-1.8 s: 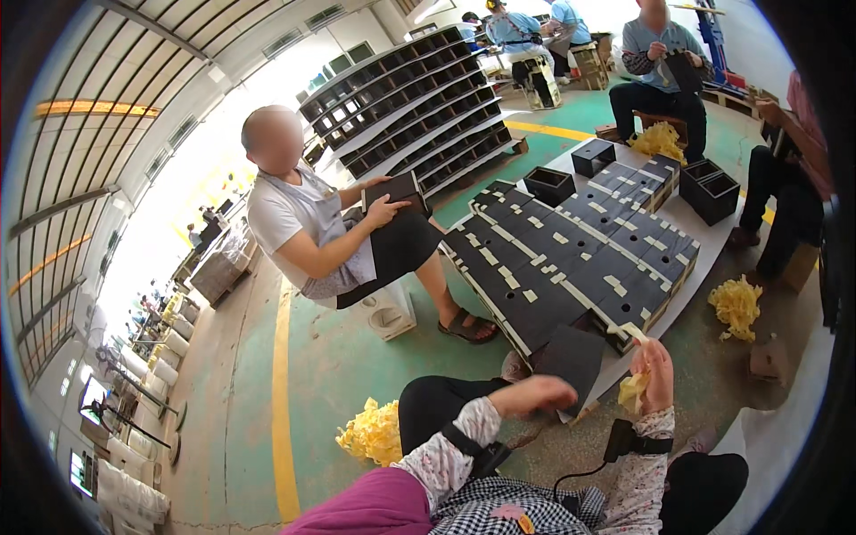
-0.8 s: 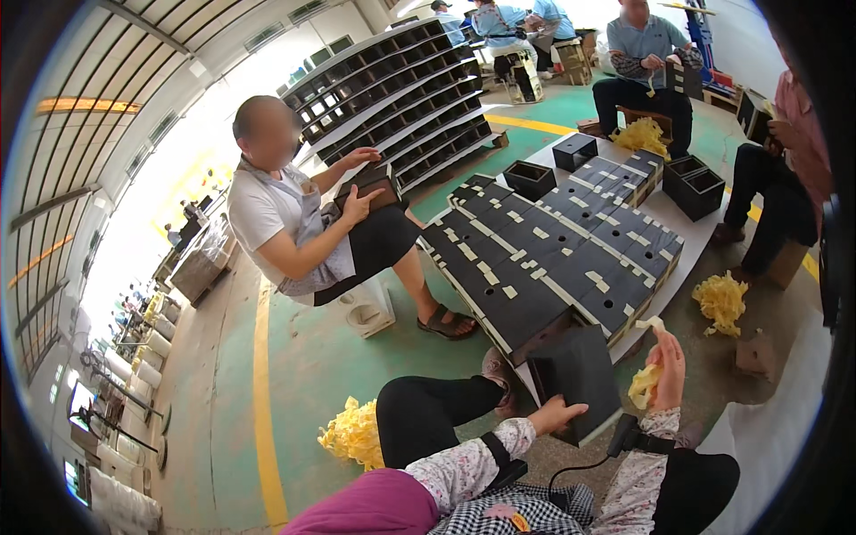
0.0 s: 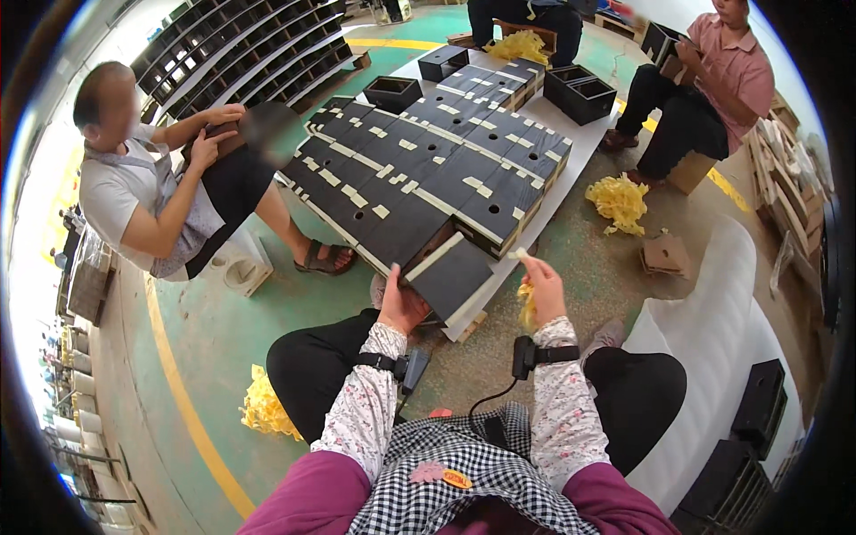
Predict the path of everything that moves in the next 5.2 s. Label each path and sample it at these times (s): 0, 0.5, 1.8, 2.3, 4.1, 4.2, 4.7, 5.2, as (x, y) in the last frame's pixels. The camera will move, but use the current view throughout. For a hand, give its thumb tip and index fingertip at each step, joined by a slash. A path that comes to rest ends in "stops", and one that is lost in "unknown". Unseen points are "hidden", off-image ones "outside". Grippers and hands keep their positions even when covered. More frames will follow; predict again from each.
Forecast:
black wooden speaker box: (448, 273) (442, 285) (433, 283) (433, 283) (446, 283) (445, 282) (448, 286) (443, 290)
crumpled wad of yellow masking tape: (527, 302) (510, 308) (492, 316) (493, 317) (496, 345) (494, 345) (500, 387) (569, 373)
left hand: (401, 263)/(427, 264) (413, 265)/(424, 265) (481, 285)/(476, 276) (479, 285)/(474, 276) (467, 254)/(465, 249) (467, 255)/(465, 249) (465, 251)/(461, 246) (463, 259)/(464, 248)
right hand: (529, 259)/(521, 259) (512, 263)/(505, 263) (497, 273)/(488, 272) (496, 273)/(487, 271) (490, 293)/(480, 293) (486, 299)/(474, 299) (479, 344)/(465, 345) (553, 328)/(530, 328)

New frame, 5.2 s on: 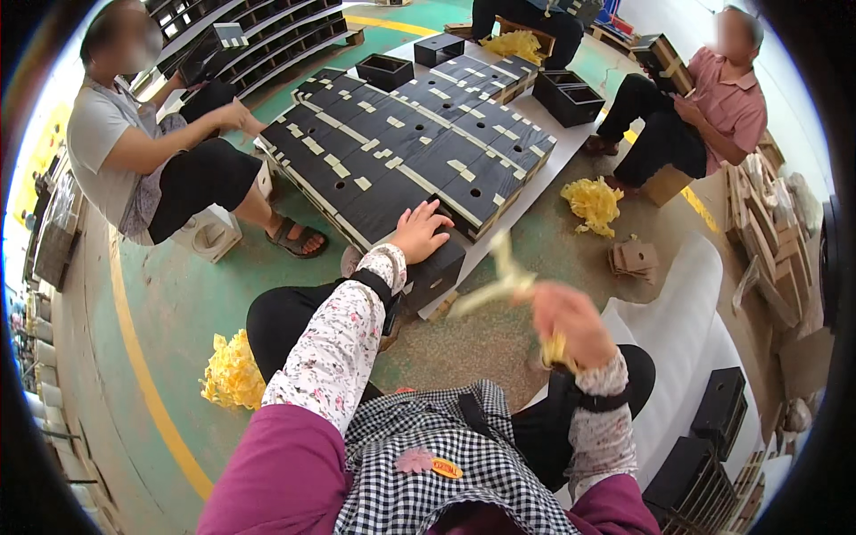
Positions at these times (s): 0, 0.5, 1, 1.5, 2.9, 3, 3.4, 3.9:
black wooden speaker box: (428, 262) (424, 256) (420, 255) (424, 250) (463, 235) stops
crumpled wad of yellow masking tape: (554, 348) (494, 296) (471, 305) (444, 301) (443, 295) (449, 291) (441, 290) (465, 254)
left hand: (445, 237)/(446, 227) (411, 298)/(407, 284) (412, 297)/(407, 286) (415, 290)/(407, 281) (430, 268)/(431, 254) (429, 272)/(430, 262) (425, 253)/(428, 245) (402, 243)/(406, 241)
right hand: (541, 304)/(517, 303) (516, 251)/(495, 260) (474, 254)/(457, 262) (442, 259)/(433, 258) (442, 261)/(440, 261) (455, 249)/(447, 255) (450, 262)/(443, 268) (494, 234)/(487, 227)

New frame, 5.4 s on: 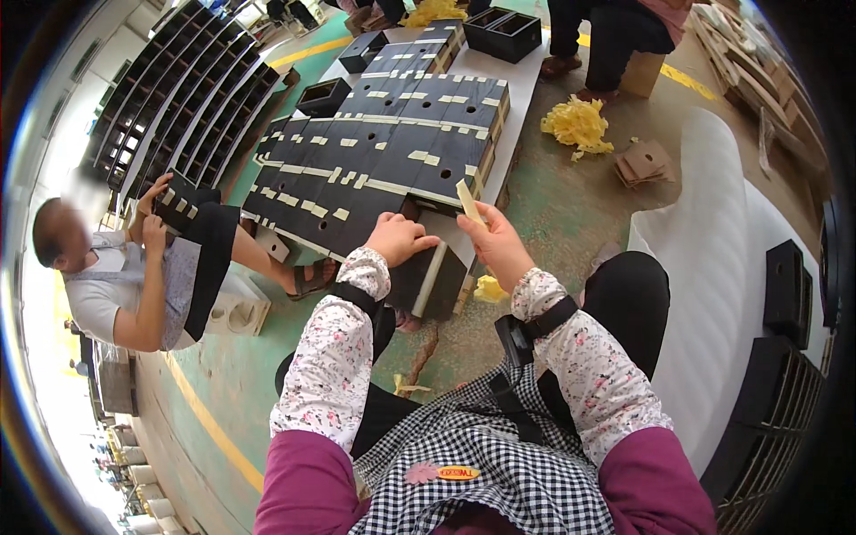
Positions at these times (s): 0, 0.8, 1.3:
black wooden speaker box: (427, 272) (395, 272) (394, 265)
left hand: (436, 246)/(419, 241) (439, 265)/(434, 250) (438, 256)/(431, 247)
right hand: (461, 218)/(462, 208) (462, 254)/(464, 246) (453, 256)/(455, 248)

